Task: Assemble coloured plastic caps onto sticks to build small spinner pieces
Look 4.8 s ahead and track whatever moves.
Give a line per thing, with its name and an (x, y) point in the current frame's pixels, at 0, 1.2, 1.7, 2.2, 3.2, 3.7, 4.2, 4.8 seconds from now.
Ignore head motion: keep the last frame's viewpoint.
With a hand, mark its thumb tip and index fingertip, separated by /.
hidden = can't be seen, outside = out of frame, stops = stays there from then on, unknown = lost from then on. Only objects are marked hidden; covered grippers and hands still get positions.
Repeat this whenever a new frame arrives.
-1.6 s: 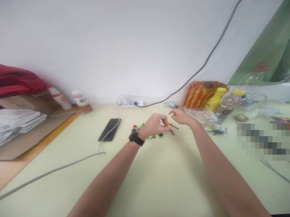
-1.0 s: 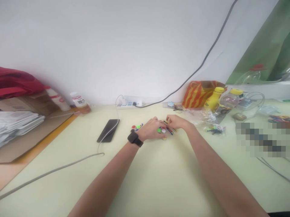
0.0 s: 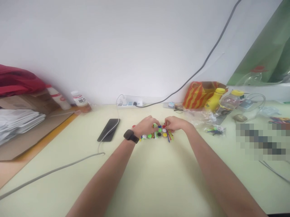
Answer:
small clear plastic bag: (214, 130) (214, 130) (216, 128) (217, 138) (197, 119) (196, 114) (190, 111) (190, 110)
left hand: (158, 129)/(161, 127) (175, 144)/(172, 126) (185, 141)/(185, 136) (188, 150)/(187, 144) (182, 142)/(181, 130) (180, 142)/(182, 132) (177, 137)/(179, 128) (173, 131)/(174, 125)
right hand: (165, 129)/(166, 127) (172, 133)/(174, 135) (217, 120)/(223, 124) (225, 137)/(229, 147) (203, 114)/(204, 115) (213, 111)/(212, 109) (184, 122)/(185, 115) (197, 112)/(192, 105)

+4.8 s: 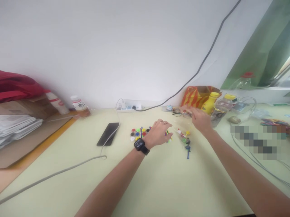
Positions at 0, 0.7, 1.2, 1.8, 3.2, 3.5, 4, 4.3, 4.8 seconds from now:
small clear plastic bag: (188, 113) (162, 95) (157, 100) stops
white plastic cap: hidden hidden hidden (179, 131) (175, 120) (174, 120) (175, 125) (174, 128) hidden
white plastic stick: hidden hidden hidden (178, 132) (176, 119) (175, 118) (177, 123) (180, 126) (183, 130)
left hand: (172, 134)/(173, 128) (170, 132)/(171, 129) (170, 133)/(171, 130) (169, 132)/(169, 129) (172, 125)/(173, 120) (176, 122)/(178, 119) (174, 126)/(175, 126) (176, 131)/(177, 130) (181, 136)/(180, 132)
right hand: (194, 115)/(189, 109) (164, 101)/(159, 96) (183, 125)/(189, 117) (181, 123)/(181, 125) (178, 118)/(177, 121) (174, 118)/(173, 121) (177, 125)/(172, 123) (181, 130)/(177, 127) (191, 133)/(190, 134)

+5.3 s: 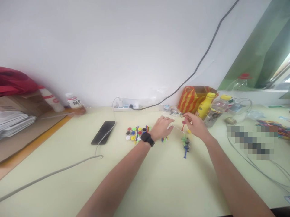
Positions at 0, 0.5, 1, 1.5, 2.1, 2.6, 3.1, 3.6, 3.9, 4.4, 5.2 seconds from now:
red plastic cap: (185, 122) (177, 121) (175, 122) (174, 125) (173, 127) stops
green plastic cap: (185, 139) (185, 139) (185, 139) (185, 139) (184, 138) (181, 125) (174, 119) (172, 129) (171, 134) (170, 129) hidden
yellow plastic cap: hidden hidden hidden hidden hidden (189, 131) hidden hidden hidden (191, 130) (177, 123)
red plastic stick: (184, 125) (179, 122) (177, 125) (177, 122) (178, 127) stops
green plastic stick: hidden hidden hidden hidden (184, 139) (180, 126) (176, 120) (180, 124) (180, 129) (182, 132) (182, 132)
yellow plastic stick: hidden hidden hidden hidden hidden hidden hidden hidden hidden (192, 128) (179, 122)
left hand: (174, 128)/(176, 123) (176, 122)/(180, 119) (176, 126)/(179, 124) (176, 129)/(177, 127) (173, 132)/(174, 131) (174, 126)/(175, 123) (177, 123)/(175, 120) (178, 135)/(177, 134) (174, 139)/(174, 137) (171, 134)/(172, 129) (178, 127)/(178, 126)
right hand: (186, 121)/(183, 118) (178, 117)/(176, 118) (177, 123)/(175, 123) (178, 124)/(174, 123) (185, 137)/(183, 137) (180, 123)/(182, 127) (176, 121)/(176, 121) (180, 125)/(176, 122) (184, 127)/(184, 128) (190, 129)/(190, 127) (178, 124)/(175, 125)

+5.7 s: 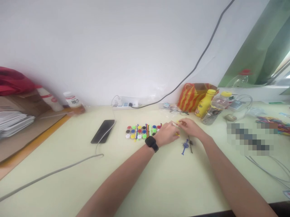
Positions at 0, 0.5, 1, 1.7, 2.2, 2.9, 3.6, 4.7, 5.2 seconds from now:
blue plastic cap: (186, 145) (186, 145) (181, 137) (176, 117) (176, 122) (172, 134) stops
black plastic cap: (191, 142) (191, 142) (191, 142) (191, 142) (191, 142) (191, 142) (179, 119) (180, 139) (179, 138)
blue plastic stick: (185, 148) (185, 148) (179, 138) (177, 118) (178, 125) (178, 129) (178, 129) hidden hidden
black plastic stick: (190, 145) (190, 145) (190, 145) (190, 145) (190, 145) (190, 145) (182, 122) (184, 122) (179, 124)
left hand: (179, 137)/(179, 136) (176, 132)/(176, 132) (171, 119)/(172, 119) (180, 120)/(179, 118) (179, 124)/(181, 123) (173, 140)/(174, 140) (182, 124)/(181, 119) (183, 143)/(183, 141) (181, 141)/(182, 138)
right hand: (180, 125)/(178, 124) (181, 128)/(181, 128) (182, 138)/(183, 138) (177, 118)/(177, 116) (178, 121)/(177, 122) (186, 133)/(193, 133) (182, 119)/(181, 119) (184, 124)/(183, 124) (177, 129)/(177, 126)

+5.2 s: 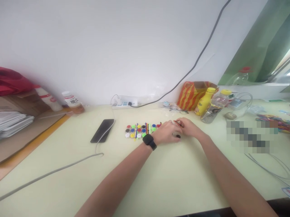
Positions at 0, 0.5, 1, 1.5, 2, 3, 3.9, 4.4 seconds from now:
black plastic stick: (178, 123) (179, 129) (180, 130) (180, 130) hidden hidden hidden (175, 129)
left hand: (180, 140)/(181, 137) (171, 136)/(173, 132) (180, 137)/(178, 131) (177, 134)/(178, 129) (184, 141)/(185, 136) (132, 133)/(132, 124) (133, 133)/(131, 124) (128, 131)/(128, 125)
right hand: (177, 128)/(176, 125) (179, 129)/(178, 129) (178, 129)/(177, 128) (177, 128)/(176, 128) (180, 127)/(178, 127) (168, 128)/(166, 121) (171, 123)/(169, 116) (176, 123)/(175, 120)

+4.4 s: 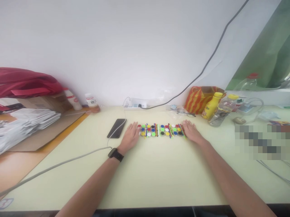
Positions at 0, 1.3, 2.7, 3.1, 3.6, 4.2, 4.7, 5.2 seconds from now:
black plastic cap: hidden hidden hidden hidden (139, 130) (144, 135) (160, 148) (160, 149)
black plastic stick: (183, 130) (183, 130) (183, 130) (183, 130) (182, 129) (177, 130) (164, 143) (164, 146)
left hand: (140, 128)/(139, 123) (138, 127)/(139, 123) (139, 127)/(139, 123) (140, 127)/(142, 122) (144, 129)/(145, 123) (150, 135)/(153, 133) (160, 152)/(161, 149) (161, 152)/(159, 153)
right hand: (183, 124)/(182, 121) (187, 121)/(186, 118) (187, 129)/(187, 130) (186, 121)/(186, 125) (180, 133)/(181, 134) (174, 135)/(176, 136) (162, 151)/(161, 149) (162, 152)/(168, 153)

